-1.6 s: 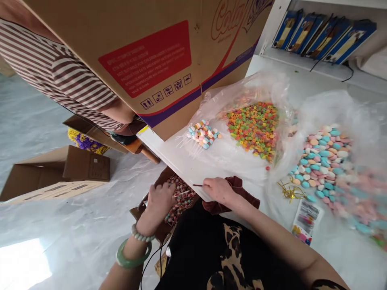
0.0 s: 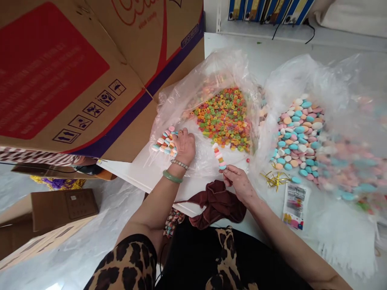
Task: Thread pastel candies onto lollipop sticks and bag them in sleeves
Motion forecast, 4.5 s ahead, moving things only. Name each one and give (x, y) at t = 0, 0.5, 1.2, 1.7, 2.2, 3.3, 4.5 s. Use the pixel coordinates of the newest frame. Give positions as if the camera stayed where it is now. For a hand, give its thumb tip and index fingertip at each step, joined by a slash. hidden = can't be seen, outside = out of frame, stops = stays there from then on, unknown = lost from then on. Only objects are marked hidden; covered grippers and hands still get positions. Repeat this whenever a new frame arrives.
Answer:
pastel candy skewer on white stick: (219, 158) (218, 170) (212, 182) (212, 185) (212, 186) (227, 198) (325, 203)
clear printed candy sleeve: (294, 206) (294, 206) (294, 206) (294, 206) (294, 206) (294, 206) (304, 210)
left hand: (190, 138)/(192, 139) (210, 165)/(208, 163) (203, 175)/(204, 168) (205, 174)/(209, 171) (203, 175)/(205, 172) (226, 205)/(225, 202) (238, 219)/(239, 211)
right hand: (223, 171)/(221, 174) (232, 182)/(229, 186) (227, 194)/(224, 196) (219, 193)/(219, 201) (219, 197)/(221, 201) (232, 217)/(229, 205) (318, 212)/(316, 221)

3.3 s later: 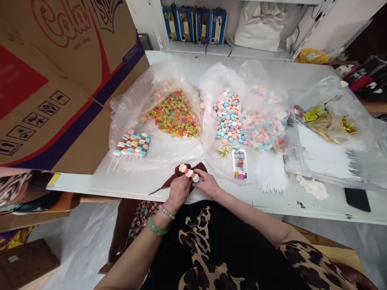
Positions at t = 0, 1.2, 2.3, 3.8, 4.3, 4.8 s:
pastel candy skewer on white stick: (189, 173) (252, 153) (230, 148) (189, 142) (188, 141) (193, 149)
clear printed candy sleeve: (239, 164) (242, 163) (230, 165) (181, 160) (180, 159) (169, 154)
left hand: (190, 179)/(191, 179) (195, 181)/(197, 177) (230, 162)/(228, 161) (178, 153)/(183, 158) (182, 152)/(184, 155) (163, 152)/(167, 153)
right hand: (193, 184)/(191, 176) (250, 160)/(251, 167) (230, 156)/(230, 158) (187, 158)/(190, 158) (183, 155)/(189, 157) (199, 159)/(202, 165)

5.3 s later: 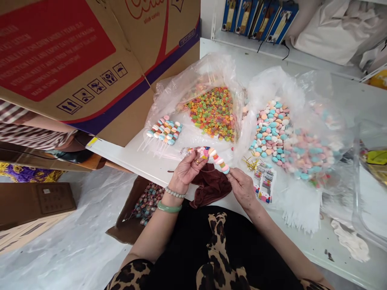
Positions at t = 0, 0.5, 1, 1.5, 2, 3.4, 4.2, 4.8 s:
pastel candy skewer on white stick: (220, 162) (217, 162) (218, 162) (215, 166) (208, 172) (209, 166) (207, 168) (203, 162)
clear printed candy sleeve: (198, 152) (193, 153) (193, 152) (193, 155) (192, 158) (191, 153) (194, 155) (198, 157)
left hand: (194, 151)/(195, 151) (192, 152)/(193, 152) (194, 150)/(195, 152) (196, 153)/(197, 154) (198, 158)/(199, 159) (201, 156)/(203, 159) (204, 160)/(206, 164) (207, 159)/(208, 164)
right hand: (228, 174)/(226, 179) (226, 173)/(226, 180) (233, 172)/(228, 169) (227, 176)/(224, 178) (219, 184)/(216, 185) (220, 177)/(216, 179) (212, 180)/(210, 180) (215, 173)/(213, 176)

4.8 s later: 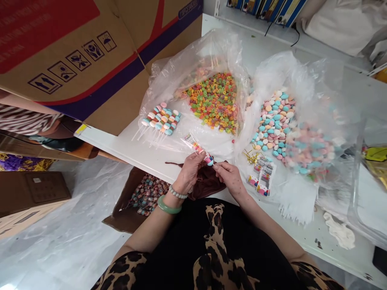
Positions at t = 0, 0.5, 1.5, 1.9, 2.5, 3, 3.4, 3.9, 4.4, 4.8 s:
pastel candy skewer on white stick: (203, 154) (208, 153) (208, 156) (204, 157) (204, 154) (200, 149) (202, 152) (198, 152) (193, 152) (197, 154)
clear printed candy sleeve: (197, 149) (204, 149) (205, 153) (198, 152) (203, 152) (199, 148) (200, 151) (197, 150) (192, 150) (196, 153)
left hand: (207, 152)/(208, 157) (215, 155)/(216, 159) (209, 151)/(207, 150) (204, 148)/(200, 147) (210, 152)/(207, 151) (210, 151)/(207, 149) (216, 158)/(213, 162) (208, 149)/(209, 156) (200, 149)/(206, 151) (208, 151)/(211, 151)

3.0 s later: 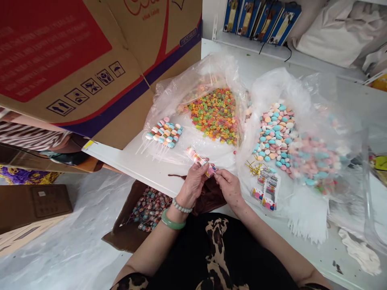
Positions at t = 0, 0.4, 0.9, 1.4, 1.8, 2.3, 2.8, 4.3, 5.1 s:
pastel candy skewer on white stick: (201, 162) (203, 165) (200, 165) (194, 165) (199, 167) (228, 166) (221, 166) (210, 162) (209, 173)
clear printed candy sleeve: (200, 161) (201, 164) (199, 163) (193, 163) (197, 166) (228, 164) (222, 164) (211, 160) (210, 171)
gold twist tie: hidden hidden hidden hidden hidden hidden hidden (260, 162) (205, 188)
left hand: (211, 164)/(208, 162) (217, 171)/(214, 175) (209, 162)/(211, 169) (201, 162)/(207, 164) (209, 164)/(212, 163) (230, 180)/(226, 187) (217, 176)/(215, 180) (212, 176)/(209, 179) (202, 187)/(201, 189)
right hand: (215, 174)/(213, 179) (219, 176)/(216, 172) (212, 180)/(210, 177) (208, 177)/(206, 176) (207, 171)/(204, 175) (229, 176)/(227, 171) (260, 160)/(255, 160) (261, 160)/(256, 160) (207, 190)/(204, 192)

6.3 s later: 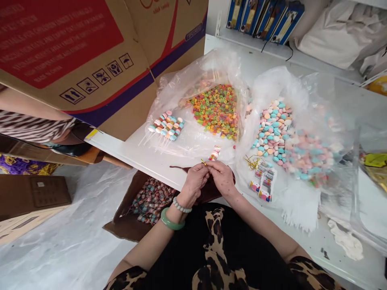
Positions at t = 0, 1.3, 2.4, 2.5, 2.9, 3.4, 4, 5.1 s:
pastel candy skewer on white stick: (213, 158) (226, 208) (198, 194) (200, 192) (183, 192) hidden hidden hidden
clear printed candy sleeve: (214, 156) (226, 209) (197, 195) (200, 193) (182, 192) hidden hidden hidden
gold twist tie: (205, 164) (211, 196) (203, 176) (204, 175) (195, 194) hidden hidden hidden
clear printed candy sleeve: (258, 177) (258, 177) (258, 177) (258, 177) (258, 177) (258, 177) (268, 180) (194, 162)
left hand: (212, 166)/(207, 171) (206, 199)/(204, 192) (201, 191)/(206, 192) (202, 190)/(206, 189) (185, 195)/(186, 191) unknown
right hand: (211, 168)/(204, 166) (219, 203)/(216, 197) (204, 182)/(204, 184) (205, 178)/(205, 184) (200, 199)/(204, 203) (268, 188)/(274, 185) (268, 184)/(273, 179) (200, 165)/(204, 170)

